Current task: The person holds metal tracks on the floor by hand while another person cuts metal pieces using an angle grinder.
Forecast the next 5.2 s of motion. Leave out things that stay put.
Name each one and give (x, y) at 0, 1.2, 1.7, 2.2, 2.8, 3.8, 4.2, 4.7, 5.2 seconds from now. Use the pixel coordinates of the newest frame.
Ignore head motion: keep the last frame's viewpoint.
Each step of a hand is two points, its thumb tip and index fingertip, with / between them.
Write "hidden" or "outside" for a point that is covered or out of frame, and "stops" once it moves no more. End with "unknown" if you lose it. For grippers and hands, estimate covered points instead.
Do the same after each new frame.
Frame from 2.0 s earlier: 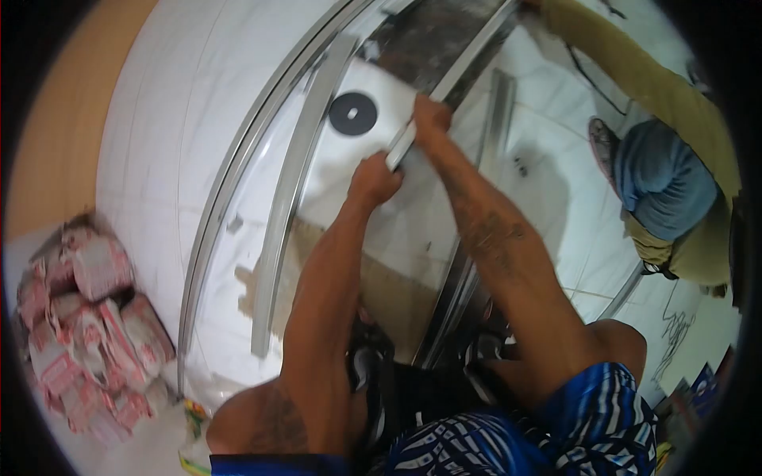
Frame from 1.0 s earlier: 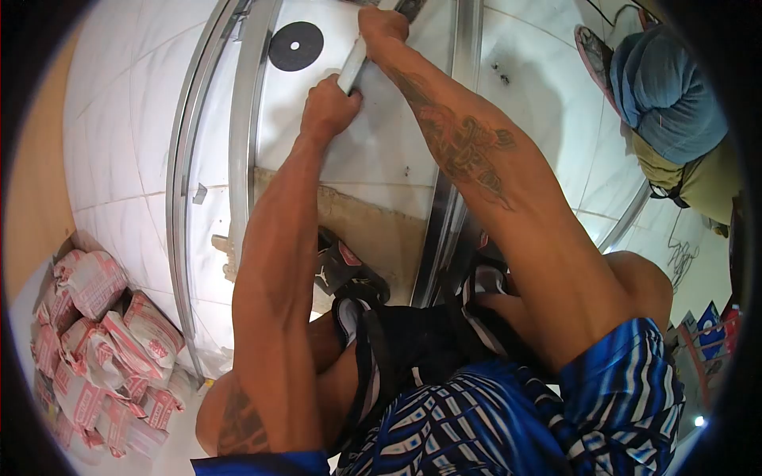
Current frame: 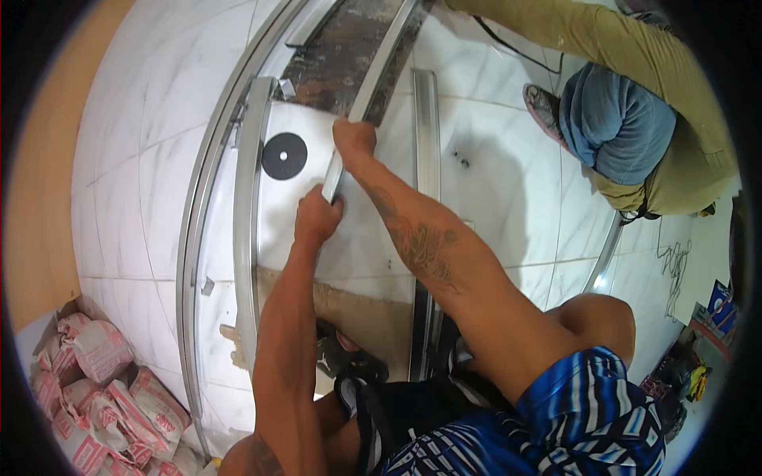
short silver rectangular metal track: (369, 86) (375, 70) (375, 70) (375, 69) (375, 70) (375, 67) (370, 67) (369, 70) (372, 74)
left hand: (340, 199)/(327, 193) (339, 199)/(327, 194) (339, 198)/(328, 194) (339, 200)/(328, 193) (339, 200)/(328, 193) (339, 200)/(327, 193) (339, 199)/(333, 200) (340, 198)/(307, 186) (328, 190)/(312, 191)
right hand: (340, 123)/(345, 132) (338, 125)/(345, 134) (340, 127)/(345, 135) (339, 126)/(344, 136) (339, 125)/(343, 135) (341, 125)/(345, 134) (330, 125)/(358, 128) stops

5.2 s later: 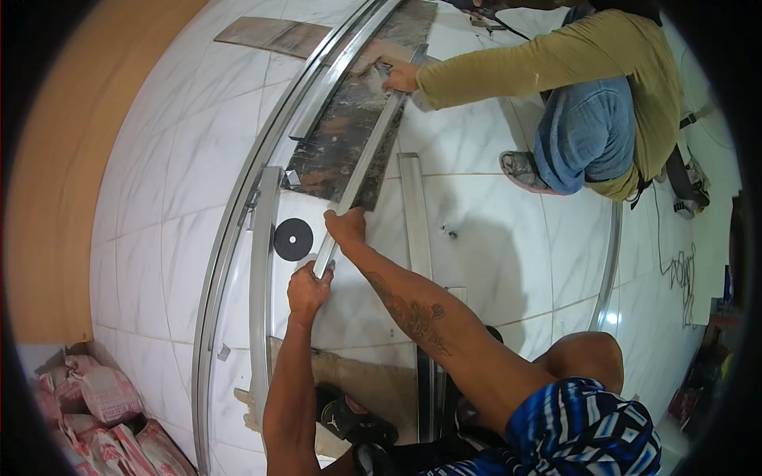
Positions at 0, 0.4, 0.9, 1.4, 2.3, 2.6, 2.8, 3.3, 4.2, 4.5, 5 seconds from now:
right hand: (329, 213)/(352, 213) (328, 215)/(347, 215) (335, 213)/(337, 221) stops

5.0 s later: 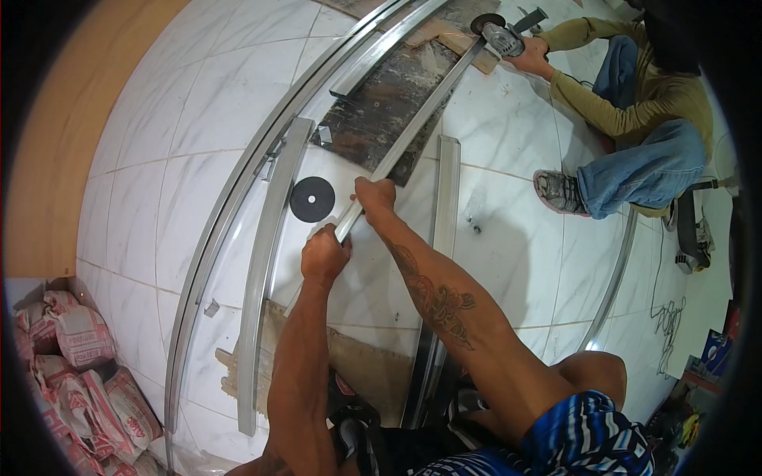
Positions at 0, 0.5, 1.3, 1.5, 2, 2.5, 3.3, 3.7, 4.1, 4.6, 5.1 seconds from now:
left hand: (347, 240)/(333, 235) (348, 240)/(333, 235) (348, 240)/(333, 233) (348, 240)/(333, 234) (347, 239)/(333, 235) (347, 240)/(334, 235) (346, 239)/(333, 234) (348, 239)/(333, 233) (366, 245)/(341, 238) stops
right hand: (359, 184)/(366, 188) (359, 183)/(367, 188) (359, 183)/(369, 188) (359, 183)/(367, 188) (359, 183)/(367, 188) (360, 181)/(363, 189) (358, 182)/(365, 188) (360, 181)/(359, 189) (374, 172)/(370, 181) (362, 168)/(365, 182) (362, 183)/(373, 190)

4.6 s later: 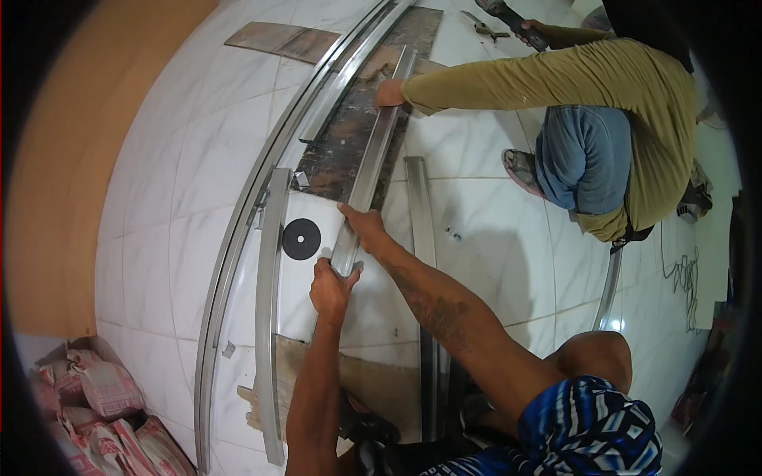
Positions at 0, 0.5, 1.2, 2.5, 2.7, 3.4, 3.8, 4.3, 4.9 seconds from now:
left hand: (359, 271)/(327, 264) (357, 270)/(329, 260) (354, 271)/(329, 258) (354, 272)/(329, 258) (355, 272)/(328, 258) (355, 271)/(329, 257) (358, 266)/(333, 251) (364, 261)/(340, 245) (364, 261)/(341, 247)
right hand: (337, 204)/(345, 216) (341, 216)/(354, 221) (340, 218)/(360, 222) (341, 217)/(351, 223) (341, 218)/(351, 223) (341, 217)/(351, 223) (342, 211)/(352, 219) (345, 214)/(361, 224) (345, 219)/(370, 226)

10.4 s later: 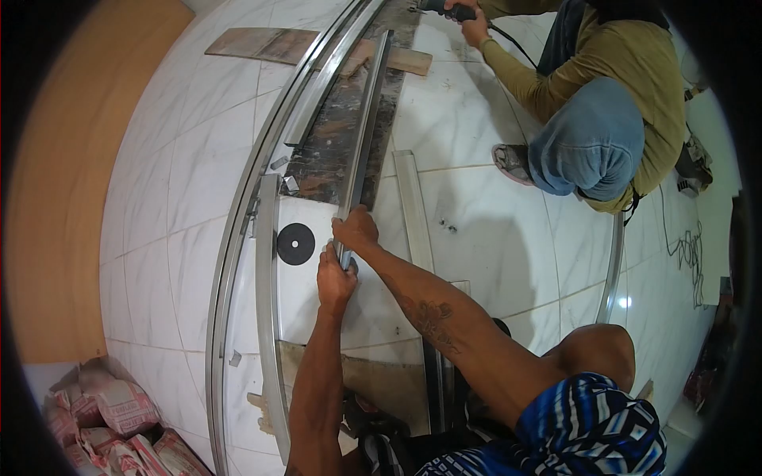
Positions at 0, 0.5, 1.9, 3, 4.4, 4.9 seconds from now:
left hand: (347, 267)/(329, 241) (355, 265)/(332, 243) (364, 257)/(337, 245) stops

